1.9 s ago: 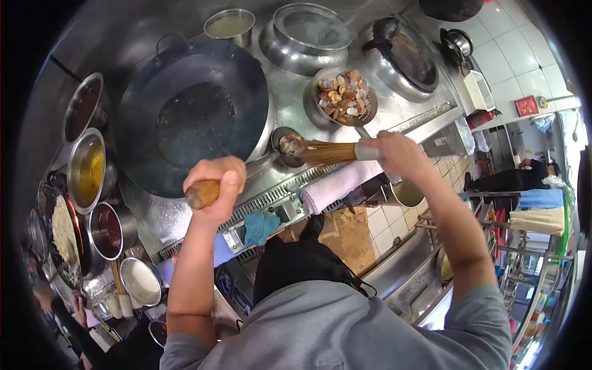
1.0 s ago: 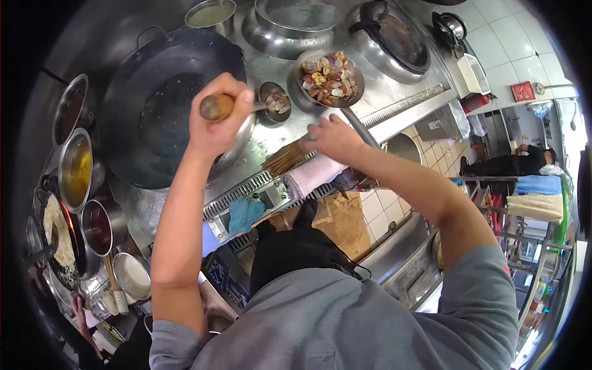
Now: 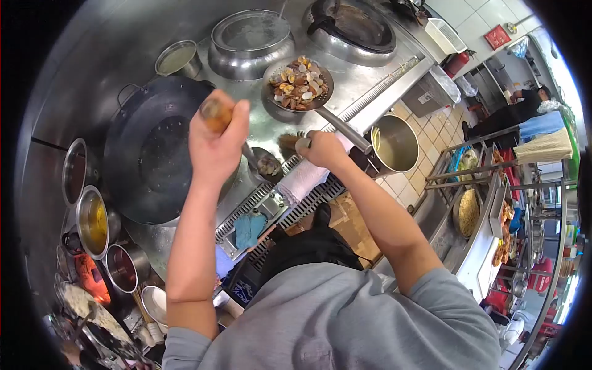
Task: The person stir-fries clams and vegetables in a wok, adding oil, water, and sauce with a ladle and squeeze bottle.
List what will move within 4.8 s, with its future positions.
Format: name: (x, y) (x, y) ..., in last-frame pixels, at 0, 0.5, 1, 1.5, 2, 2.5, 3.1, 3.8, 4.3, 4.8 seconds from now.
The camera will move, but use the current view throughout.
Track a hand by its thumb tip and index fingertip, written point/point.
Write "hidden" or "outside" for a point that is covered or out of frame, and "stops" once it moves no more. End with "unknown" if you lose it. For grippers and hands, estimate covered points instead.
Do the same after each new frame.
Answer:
metal ladle with wooden handle: (249, 154) (222, 189) (225, 194) (252, 171) (236, 217) (258, 170) (383, 88) (486, 137) (495, 108) (479, 93)
bamboo wok brush: (296, 145) (297, 137) (307, 127) (283, 136) (287, 129) (338, 105) (277, 150) stops
left hand: (245, 105)/(236, 120) (187, 182)/(184, 195) (192, 201)/(189, 205) (247, 151)/(241, 163) (210, 250)/(204, 248) (256, 219)/(250, 213) (384, 153)/(381, 145) (481, 149)/(475, 141) (490, 116)/(484, 111) (418, 136)/(414, 136)
right hand: (304, 143)/(312, 141) (310, 135)/(318, 128) (335, 126)/(335, 123) (288, 143)/(294, 137) (311, 130)/(312, 121) (375, 141)/(372, 123) (351, 186)/(343, 185) (488, 165)/(485, 166) (499, 123)/(498, 121) (474, 102)/(475, 103)

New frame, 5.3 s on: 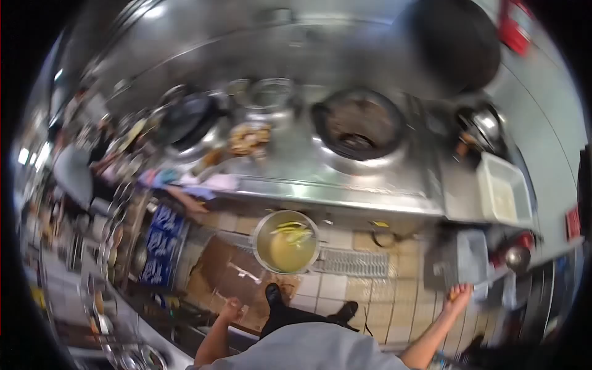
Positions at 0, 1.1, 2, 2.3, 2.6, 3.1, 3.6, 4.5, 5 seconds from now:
metal ladle with wooden handle: (490, 277) (242, 101) (230, 97) (200, 103) (196, 119) (222, 132) (243, 129) (247, 137) (247, 116)
perforated metal strainer with clams: (248, 141) (248, 141) (240, 141) (239, 137) (240, 138) (230, 143) (260, 93) (269, 95) (255, 99)
left hand: (237, 302)/(238, 301) (178, 203)/(185, 208) (198, 157)/(199, 159) (198, 148)/(196, 149) (199, 149)/(198, 151) (186, 156)/(183, 157) (224, 114)/(221, 115) (246, 105)/(244, 107) (220, 118)/(216, 120)
right hand: (467, 282)/(464, 285) (237, 113)/(237, 115) (232, 99)/(232, 101) (201, 110)/(199, 111) (190, 133)/(193, 132) (200, 165)/(215, 159) (213, 165)/(233, 160) (214, 171)/(233, 166) (224, 150)/(241, 144)

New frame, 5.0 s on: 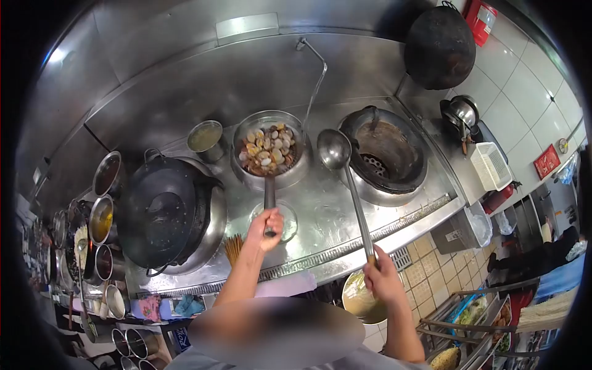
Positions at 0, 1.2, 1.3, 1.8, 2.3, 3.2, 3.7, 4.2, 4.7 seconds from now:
metal ladle with wooden handle: (356, 202) (292, 231) (298, 228) (281, 169) (284, 203) (285, 230) (273, 218) (296, 191) (278, 165)
perforated metal strainer with clams: (269, 151) (263, 218) (262, 216) (262, 227) (262, 221) (260, 240) (241, 212) (255, 234) (259, 221)
left hand: (275, 209)/(271, 214) (265, 266)/(274, 272) (262, 266)/(270, 272) (263, 282)/(272, 285) (269, 279)/(276, 281) (267, 297)/(261, 303) (259, 296)/(256, 298) (268, 307)/(264, 306) (267, 281)/(274, 283)
right hand: (365, 265)/(371, 244) (320, 255)/(309, 250) (324, 260)/(318, 250) (287, 174)/(288, 175) (316, 216)/(306, 216) (310, 283)/(312, 259) (322, 292)/(314, 259) (329, 250)/(325, 229) (283, 171)/(286, 172)

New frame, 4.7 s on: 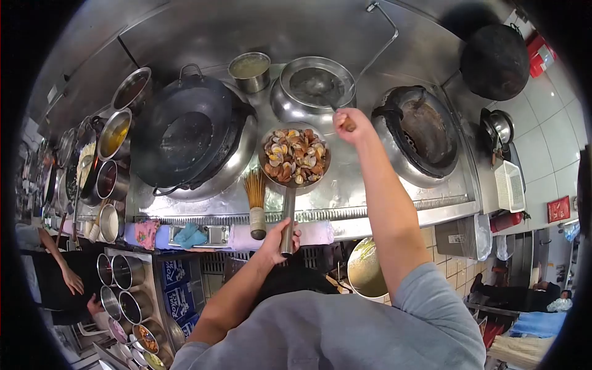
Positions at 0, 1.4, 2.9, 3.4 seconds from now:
metal ladle with wooden handle: (333, 105) (395, 155) (363, 156) (357, 97)
left hand: (289, 222)/(295, 226) (309, 140)/(308, 133) (293, 148)/(291, 141) (292, 156)/(285, 144)
right hand: (336, 113)/(338, 115) (402, 216)/(406, 194) (382, 216)/(380, 193) (365, 138)/(369, 125)

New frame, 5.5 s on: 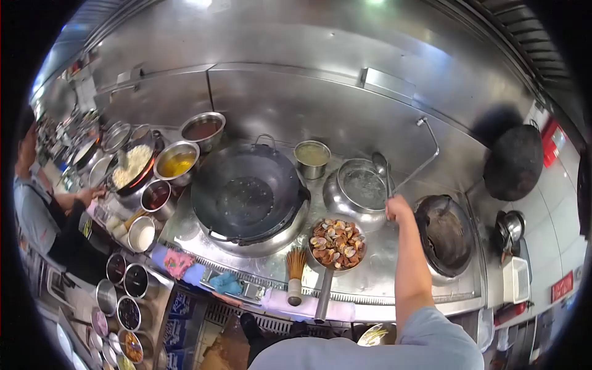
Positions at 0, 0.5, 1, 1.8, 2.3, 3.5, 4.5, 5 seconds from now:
metal ladle with wooden handle: hidden (349, 198) (248, 186) (306, 240) (321, 270) (221, 229) stops
bamboo wok brush: (295, 275) (295, 275) (295, 275) (295, 275) (295, 275) (217, 198) (256, 207) (213, 193)
teal cloth: (225, 283) (225, 283) (225, 283) (225, 283) (225, 283) (209, 234) (208, 234) (205, 232)

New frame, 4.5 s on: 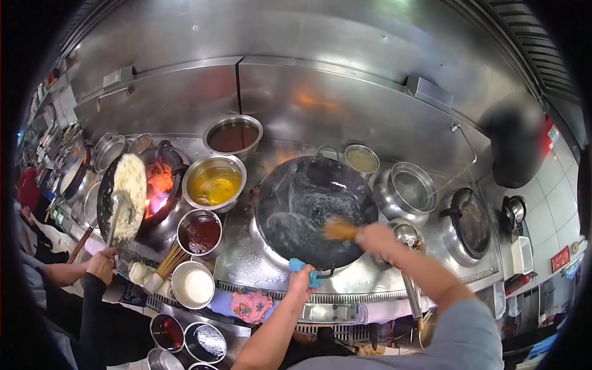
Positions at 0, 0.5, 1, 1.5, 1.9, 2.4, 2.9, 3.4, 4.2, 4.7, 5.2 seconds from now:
bamboo wok brush: (347, 230) (293, 221) (353, 228) (350, 225) (304, 234) (348, 224) (302, 247) (325, 227) (399, 205) (384, 256) (337, 253)
large black wok: (316, 212) (319, 212) (316, 213) (316, 213) (318, 213) (315, 217) (315, 215) (313, 216) (324, 216) (333, 220) (347, 212)
teal cloth: (304, 272) (303, 272) (301, 272) (300, 271) (299, 272) (297, 271) (297, 269) (297, 270) (300, 271) (307, 270) (305, 294)
left hand: (312, 267)/(312, 267) (311, 266)/(314, 266) (308, 267)/(308, 267) (307, 266)/(307, 265) (308, 261)/(308, 264) (306, 265)/(304, 265) (305, 264)/(303, 265) (305, 265)/(303, 266) (308, 266)/(306, 266) (326, 264)/(314, 261) (321, 295)/(305, 282)
right hand: (357, 234)/(359, 233) (307, 228)/(306, 225) (358, 232)/(361, 228) (359, 233)/(361, 232) (315, 243)/(317, 243) (371, 228)/(368, 223) (320, 253)/(318, 243) (336, 226)/(336, 222) (408, 220)/(409, 212) (400, 277)/(401, 264) (360, 278)/(363, 260)

